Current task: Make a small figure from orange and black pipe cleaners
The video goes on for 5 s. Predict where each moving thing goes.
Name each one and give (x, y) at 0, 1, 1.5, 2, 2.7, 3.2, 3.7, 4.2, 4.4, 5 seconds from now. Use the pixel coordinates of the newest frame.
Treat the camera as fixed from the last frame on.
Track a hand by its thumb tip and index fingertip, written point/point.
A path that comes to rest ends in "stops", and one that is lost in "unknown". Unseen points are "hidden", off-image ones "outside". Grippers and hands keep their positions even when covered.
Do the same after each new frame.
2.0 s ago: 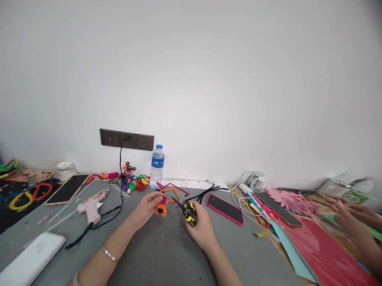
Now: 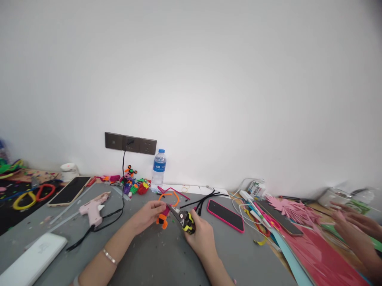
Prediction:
orange, black and magenta pipe cleaner figure: (164, 216) (161, 213) (160, 217) (160, 209) (161, 215) (162, 213) (162, 207) (157, 204) stops
yellow and black snips: (185, 219) (187, 213) (185, 214) (183, 219) (182, 220) (183, 220) (185, 215) (176, 218) (177, 218) (180, 217)
left hand: (168, 205)/(168, 209) (168, 217)/(169, 212) (166, 224)/(167, 219) (164, 211)/(162, 210) (164, 215)/(160, 214) (165, 212)/(160, 213) (164, 207)/(158, 209) (157, 205)/(155, 208) (158, 205)/(154, 209) (161, 205)/(154, 210)
right hand: (190, 228)/(187, 217) (191, 221)/(189, 206) (190, 224)/(186, 207) (189, 228)/(185, 209) (189, 226)/(185, 214) (189, 227)/(186, 218) (189, 224)/(187, 212) (181, 229)/(180, 218) (182, 226)/(181, 216) (185, 227)/(182, 214)

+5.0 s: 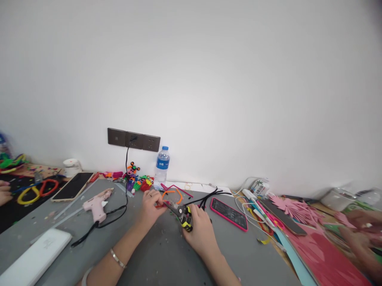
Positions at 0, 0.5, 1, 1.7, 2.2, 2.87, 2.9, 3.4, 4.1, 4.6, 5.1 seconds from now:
orange, black and magenta pipe cleaner figure: (162, 204) (164, 208) (163, 208) (167, 202) (170, 198) (155, 180) (155, 180) (162, 185) (166, 188) (170, 191) (178, 228)
yellow and black snips: (184, 215) (189, 220) (188, 220) (198, 211) (203, 215) (187, 208) (186, 208) (184, 190) (187, 185) stops
left hand: (165, 203)/(158, 208) (171, 207)/(162, 213) (170, 206)/(163, 212) (171, 203)/(173, 199) (169, 201)/(168, 196) (153, 186)/(150, 183) (153, 185)/(150, 183) (161, 190)/(157, 192) (167, 195)/(161, 196) (168, 197)/(164, 199) (177, 221)/(174, 225)
right hand: (189, 224)/(186, 212) (196, 228)/(191, 215) (193, 230)/(190, 219) (201, 220)/(200, 207) (202, 223)/(202, 215) (187, 215)/(191, 207) (186, 216)/(189, 206) (184, 196)/(188, 188) (174, 186)/(170, 183) (178, 188)/(172, 187) (208, 198)/(200, 195)

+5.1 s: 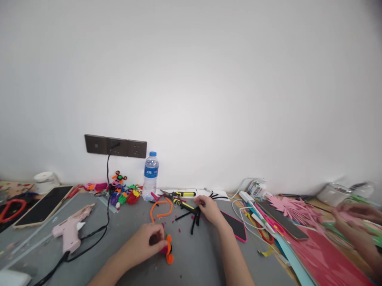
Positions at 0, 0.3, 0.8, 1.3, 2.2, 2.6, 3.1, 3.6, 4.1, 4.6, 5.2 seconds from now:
black pipe cleaner: (198, 209) (200, 208) (201, 203) (196, 186) (161, 205) (158, 182) (172, 207) (168, 199) (162, 205) (160, 203) (165, 213)
bunch of black pipe cleaners: (199, 211) (200, 211) (201, 209) (198, 188) (165, 208) (178, 219) stops
left hand: (166, 241)/(163, 246) (166, 236)/(161, 243) (162, 223)/(158, 240) (158, 215)/(157, 227) (134, 198)/(140, 200) (128, 196)/(135, 193) (150, 207)/(153, 207) (142, 200)/(143, 199) (144, 201)/(143, 199) (144, 201)/(140, 201) (154, 216)/(157, 213)
right hand: (203, 206)/(194, 203) (202, 208)/(193, 205) (204, 207)/(194, 202) (200, 190)/(195, 187) (173, 209)/(168, 212) (195, 191)/(186, 187) (177, 206)/(174, 209) (179, 199)/(177, 197) (169, 207)/(171, 206) (170, 203)/(169, 203) (160, 214)/(162, 215)

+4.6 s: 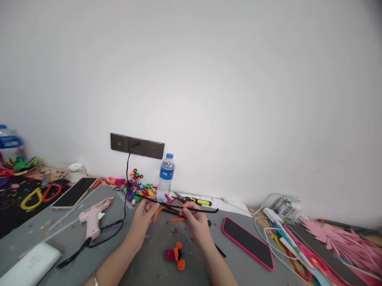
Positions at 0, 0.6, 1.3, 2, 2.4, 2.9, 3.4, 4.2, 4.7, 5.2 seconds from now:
black pipe cleaner: (178, 207) (184, 219) (184, 224) (185, 214) (184, 214) (187, 219) (186, 215) (195, 210) (191, 209) (192, 219)
left hand: (159, 202)/(155, 200) (168, 218)/(170, 216) (164, 220)/(168, 223) (165, 222)/(167, 225) (164, 225)/(166, 227) (168, 219)/(168, 222) (169, 219)/(170, 222) (166, 213)/(164, 204) (169, 213)/(166, 211) (166, 209)/(165, 210)
right hand: (184, 208)/(183, 207) (174, 217)/(175, 219) (169, 221)/(172, 224) (171, 220)/(172, 220) (171, 220)/(172, 220) (172, 220)/(173, 221) (173, 219)/(174, 220) (213, 201)/(210, 205) (195, 202)/(196, 200) (175, 219)/(177, 215)

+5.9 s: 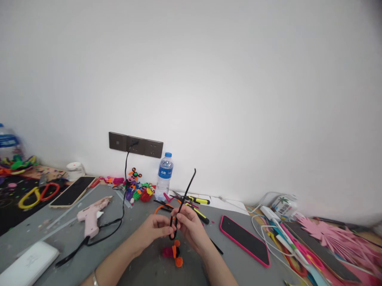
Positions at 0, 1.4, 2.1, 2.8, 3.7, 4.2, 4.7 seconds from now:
black pipe cleaner: (181, 205) (192, 202) (194, 207) (189, 210) (192, 213) (190, 212) (185, 206)
left hand: (176, 229)/(175, 233) (169, 217)/(170, 211) (166, 210)/(166, 207) (165, 210)/(164, 207) (164, 209)/(164, 207) (166, 212)/(164, 213) (168, 217)/(165, 219)
right hand: (177, 215)/(176, 214) (179, 207)/(181, 206) (176, 211)/(179, 209) (174, 213)/(176, 212) (172, 214)/(174, 214) (175, 211)/(175, 213) (178, 210)/(177, 208)

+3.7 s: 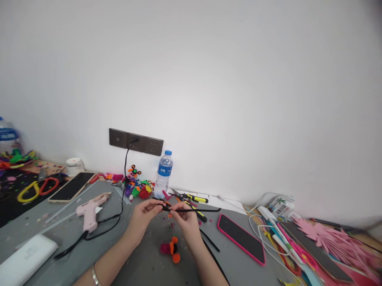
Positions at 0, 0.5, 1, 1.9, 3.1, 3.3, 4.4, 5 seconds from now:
black pipe cleaner: (190, 211) (188, 209) (184, 203) (184, 208) (176, 242) (176, 244) (176, 210) (176, 199)
left hand: (163, 205)/(163, 204) (164, 209)/(163, 209) (166, 214)/(164, 215) (162, 203)/(155, 207) (163, 205)/(159, 207) (164, 209)/(161, 206) (159, 200)/(152, 203) (158, 198)/(152, 202)
right hand: (170, 210)/(172, 211) (173, 208)/(173, 209) (176, 207)/(175, 205) (195, 197)/(190, 197) (172, 214)/(167, 224) (171, 215)/(166, 224) (182, 210)/(171, 210) (188, 199)/(187, 200)

